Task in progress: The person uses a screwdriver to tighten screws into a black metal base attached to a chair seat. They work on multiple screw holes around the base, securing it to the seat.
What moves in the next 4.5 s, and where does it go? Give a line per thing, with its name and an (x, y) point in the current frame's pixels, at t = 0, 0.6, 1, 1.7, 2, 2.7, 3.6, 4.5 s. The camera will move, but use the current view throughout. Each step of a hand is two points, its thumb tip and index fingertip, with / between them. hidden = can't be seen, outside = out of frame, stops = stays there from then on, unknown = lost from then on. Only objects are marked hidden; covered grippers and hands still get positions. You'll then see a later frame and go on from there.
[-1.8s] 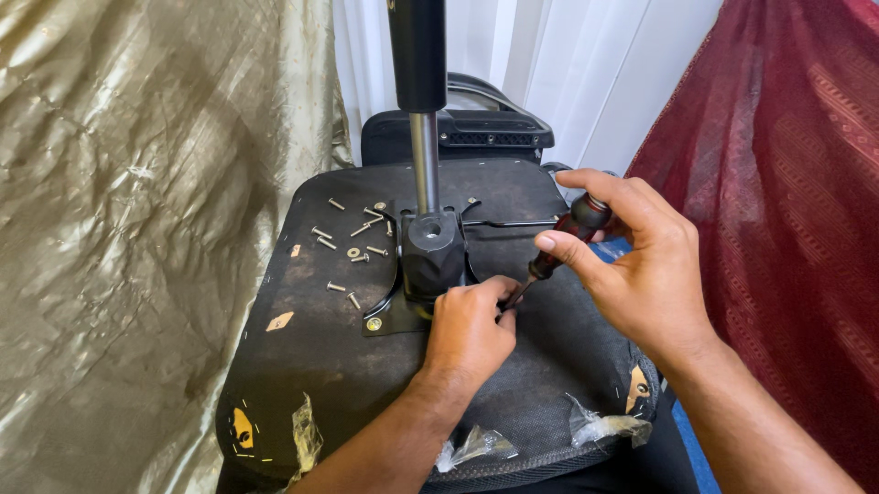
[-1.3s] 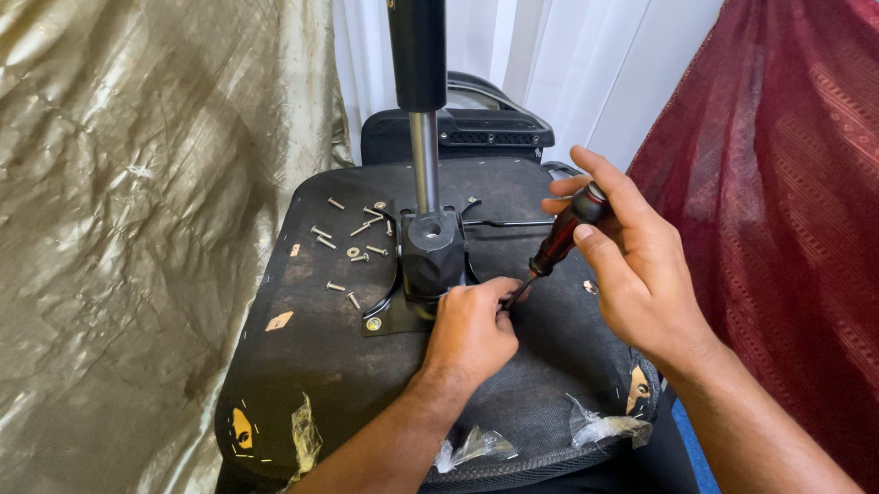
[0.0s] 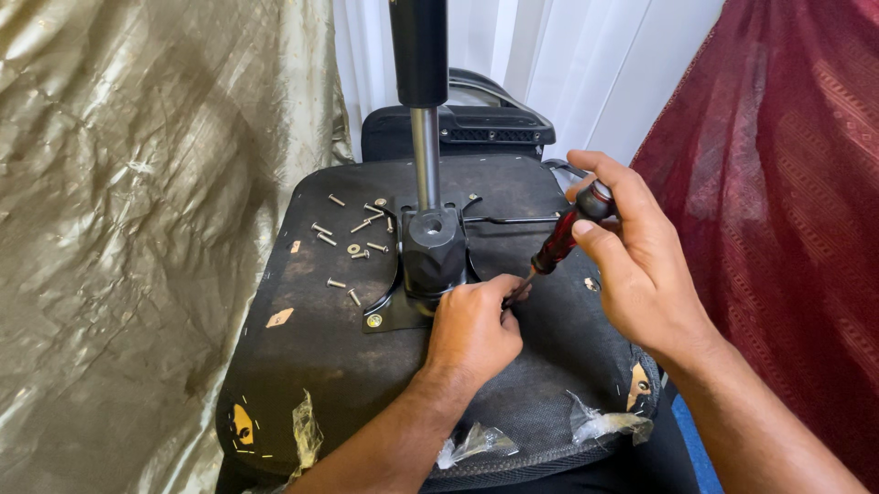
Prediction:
right hand: (580, 222)/(571, 157) (578, 228)/(568, 161) (559, 227)/(567, 164) (599, 221)/(578, 153) (586, 217)/(577, 155) (562, 222)/(574, 182) (548, 232)/(568, 182) (558, 228)/(570, 166)

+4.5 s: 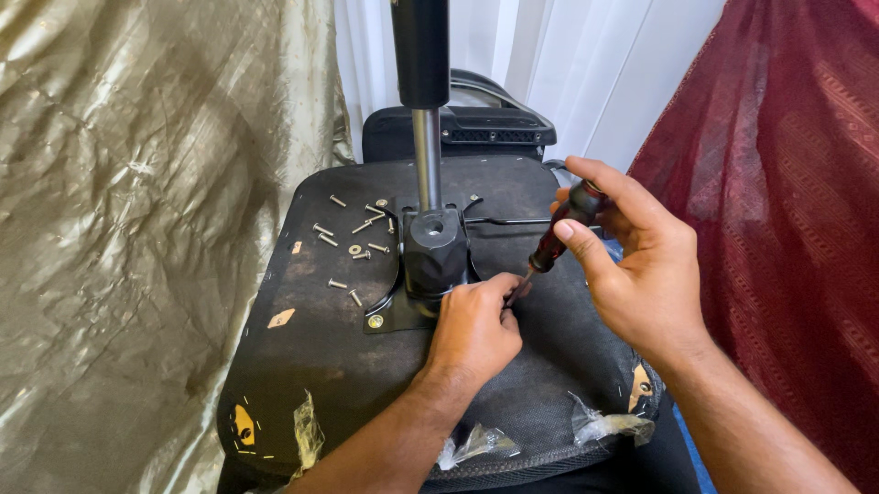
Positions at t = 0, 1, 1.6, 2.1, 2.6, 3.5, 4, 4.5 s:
right hand: (558, 227)/(571, 164) (560, 231)/(569, 161) (541, 242)/(563, 182) (583, 232)/(573, 166) (568, 224)/(574, 168) (583, 226)/(579, 159) (557, 229)/(564, 174) (579, 234)/(568, 173)

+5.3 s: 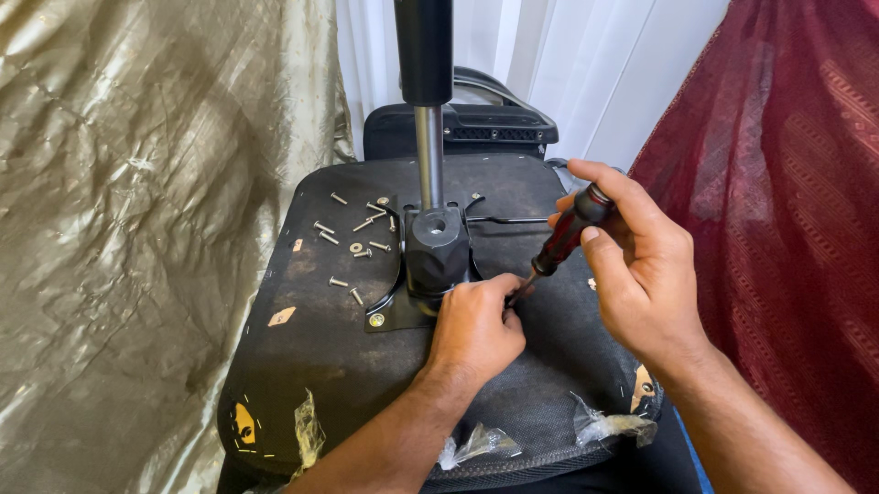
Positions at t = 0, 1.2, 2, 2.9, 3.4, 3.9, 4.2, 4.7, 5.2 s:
left hand: (508, 311)/(524, 287) (518, 311)/(521, 280) (521, 297)/(531, 284) (520, 290)/(513, 289) (514, 293)/(513, 290) (508, 305)/(519, 290) stops
right hand: (592, 231)/(575, 168) (589, 219)/(585, 150) (561, 230)/(568, 176) (562, 232)/(562, 166) (559, 240)/(553, 179) (543, 239)/(566, 187) (569, 234)/(563, 169) (555, 232)/(568, 182) (568, 230)/(569, 172)

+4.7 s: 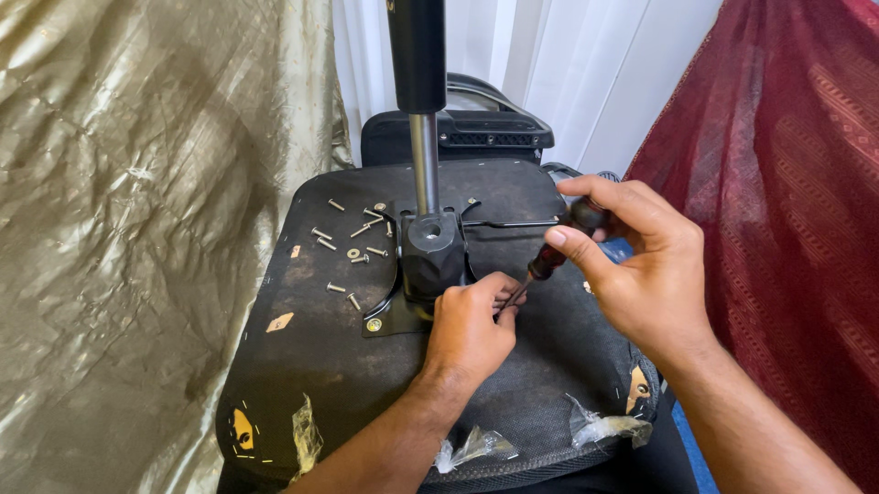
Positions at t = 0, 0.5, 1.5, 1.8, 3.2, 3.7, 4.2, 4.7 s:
right hand: (550, 235)/(562, 186) (562, 233)/(562, 176) (559, 242)/(553, 188) (549, 236)/(558, 185) (569, 230)/(571, 169) (563, 224)/(569, 182) (567, 228)/(554, 187) (558, 232)/(561, 190)

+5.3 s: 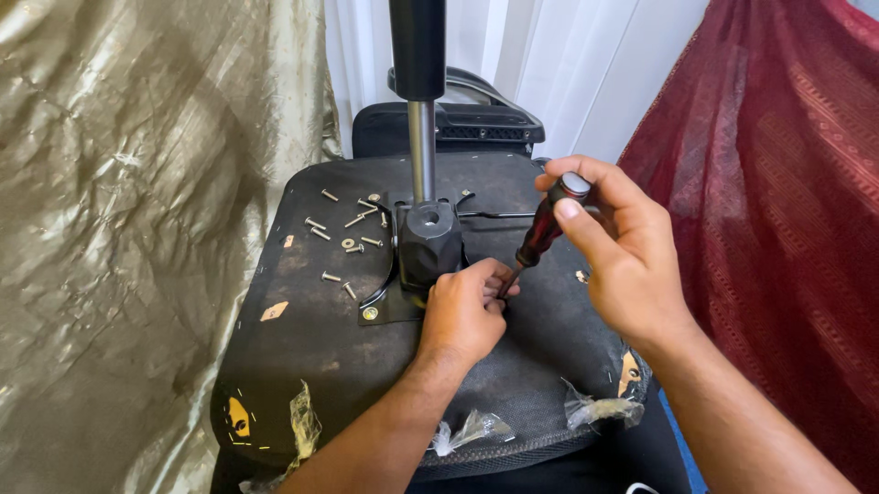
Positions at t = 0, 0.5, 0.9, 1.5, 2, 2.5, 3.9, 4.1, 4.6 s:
red and black screwdriver: (538, 237) (535, 234) (541, 232) (533, 226) (526, 219) (528, 221) (365, 197) (360, 199) (355, 206)
left hand: (490, 301)/(511, 281) (485, 300)/(509, 280) (487, 299)/(509, 282) (485, 294)/(508, 280) (496, 288)/(507, 275) (502, 283)/(508, 271) (369, 265)/(374, 251) (365, 265)/(372, 254) (359, 278)/(366, 256)
right hand: (558, 202)/(547, 165) (554, 207)/(540, 158) (563, 200)/(562, 152) (566, 179)/(546, 151) (535, 166)/(524, 133) (522, 183)/(528, 141) (343, 154)/(328, 128) (339, 154)/(325, 132) (330, 167)/(323, 137)

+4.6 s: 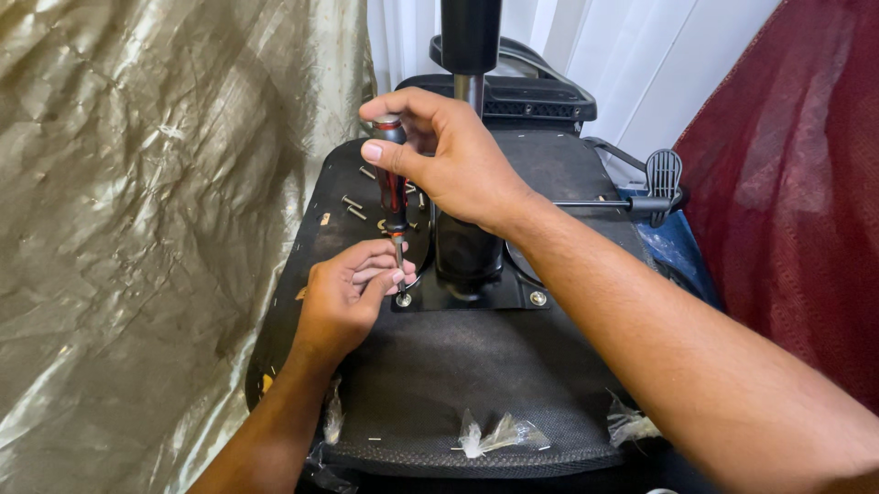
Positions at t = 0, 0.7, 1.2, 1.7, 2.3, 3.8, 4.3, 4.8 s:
left hand: (393, 274)/(401, 250) (394, 276)/(404, 257) (398, 285)/(407, 263) (392, 282)/(404, 262) (390, 283)/(403, 262) (408, 287)/(412, 269) (410, 295)/(411, 271) (409, 298)/(411, 273)
right hand: (368, 155)/(362, 120) (364, 172)/(355, 129) (365, 184)/(347, 138) (356, 177)/(339, 128) (355, 160)/(367, 139) (379, 156)/(339, 137) (374, 158)/(351, 129) (370, 155)/(355, 128)

